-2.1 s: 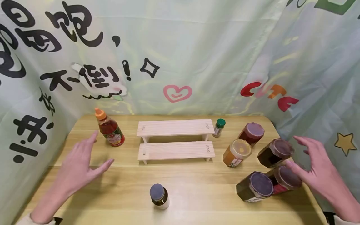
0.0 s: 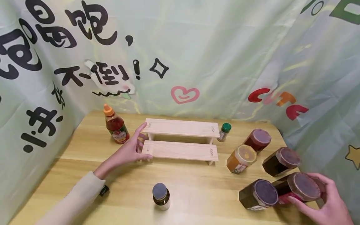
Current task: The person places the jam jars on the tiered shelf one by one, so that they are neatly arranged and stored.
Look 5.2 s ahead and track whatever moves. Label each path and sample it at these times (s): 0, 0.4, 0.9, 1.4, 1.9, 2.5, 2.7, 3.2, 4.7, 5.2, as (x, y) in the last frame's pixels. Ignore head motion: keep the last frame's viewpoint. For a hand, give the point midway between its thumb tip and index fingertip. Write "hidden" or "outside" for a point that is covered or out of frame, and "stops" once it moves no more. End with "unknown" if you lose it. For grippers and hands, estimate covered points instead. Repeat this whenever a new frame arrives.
dark jam jar with bright pink label: (296, 189) (302, 182) (298, 168) (276, 148) (248, 135) (214, 124) (204, 122) (185, 118) (170, 116) (170, 116)
right hand: (302, 187) (310, 182) (309, 165) (287, 146) (257, 132) (219, 120) (209, 118) (188, 113) (179, 111) (207, 118)

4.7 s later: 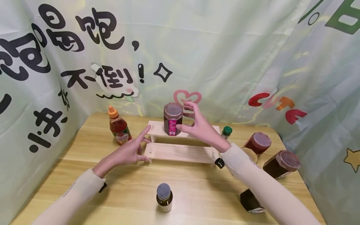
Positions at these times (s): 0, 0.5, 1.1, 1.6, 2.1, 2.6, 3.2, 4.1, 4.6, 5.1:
dark purple jam jar with white label: (250, 202) (250, 202) (250, 202) (250, 202) (250, 202) (266, 195) (260, 195) (249, 178) (244, 160) (236, 141)
right hand: (182, 114) (209, 121) (251, 145) (268, 173) (266, 193) (263, 196) (259, 195) (251, 175) (246, 157) (238, 139)

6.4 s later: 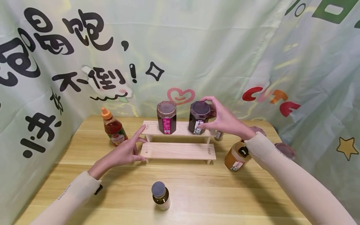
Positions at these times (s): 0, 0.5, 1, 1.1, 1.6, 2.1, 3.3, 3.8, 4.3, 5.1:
right hand: (203, 114) (201, 115) (206, 115) (208, 115) (225, 117) (241, 130) (243, 154) (242, 153) (241, 154) (238, 149)

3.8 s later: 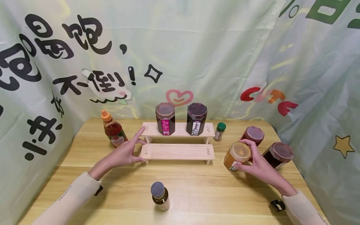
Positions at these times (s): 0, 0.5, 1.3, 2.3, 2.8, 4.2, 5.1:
orange-yellow jam jar: (237, 156) (235, 156) (229, 153) (185, 148) (169, 147) (153, 143) (153, 143)
right hand: (240, 153) (239, 153) (236, 149) (188, 147) (172, 145) (158, 141) (172, 145)

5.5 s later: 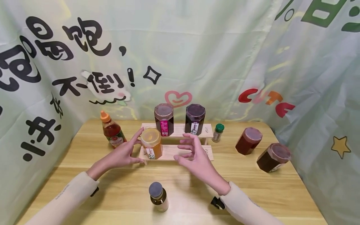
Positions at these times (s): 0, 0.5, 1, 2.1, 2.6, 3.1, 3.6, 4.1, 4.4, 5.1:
dark brown jam jar with pale label: (274, 157) (274, 157) (274, 157) (274, 157) (274, 157) (273, 157) (270, 159) (261, 156) (251, 152) (215, 149)
right hand: (182, 146) (205, 140) (229, 140) (288, 140) (283, 151) (280, 153) (277, 156) (267, 153) (255, 149) (218, 146)

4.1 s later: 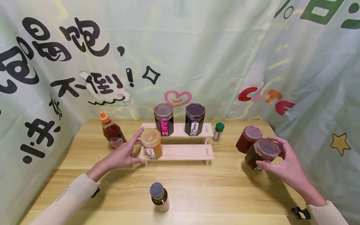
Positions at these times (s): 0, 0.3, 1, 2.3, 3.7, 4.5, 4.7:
dark brown jam jar with pale label: (262, 154) (251, 151) (215, 148) (181, 146) (179, 143) stops
right hand: (267, 151) (255, 147) (218, 145) (185, 148) (189, 149) (224, 145) (236, 141)

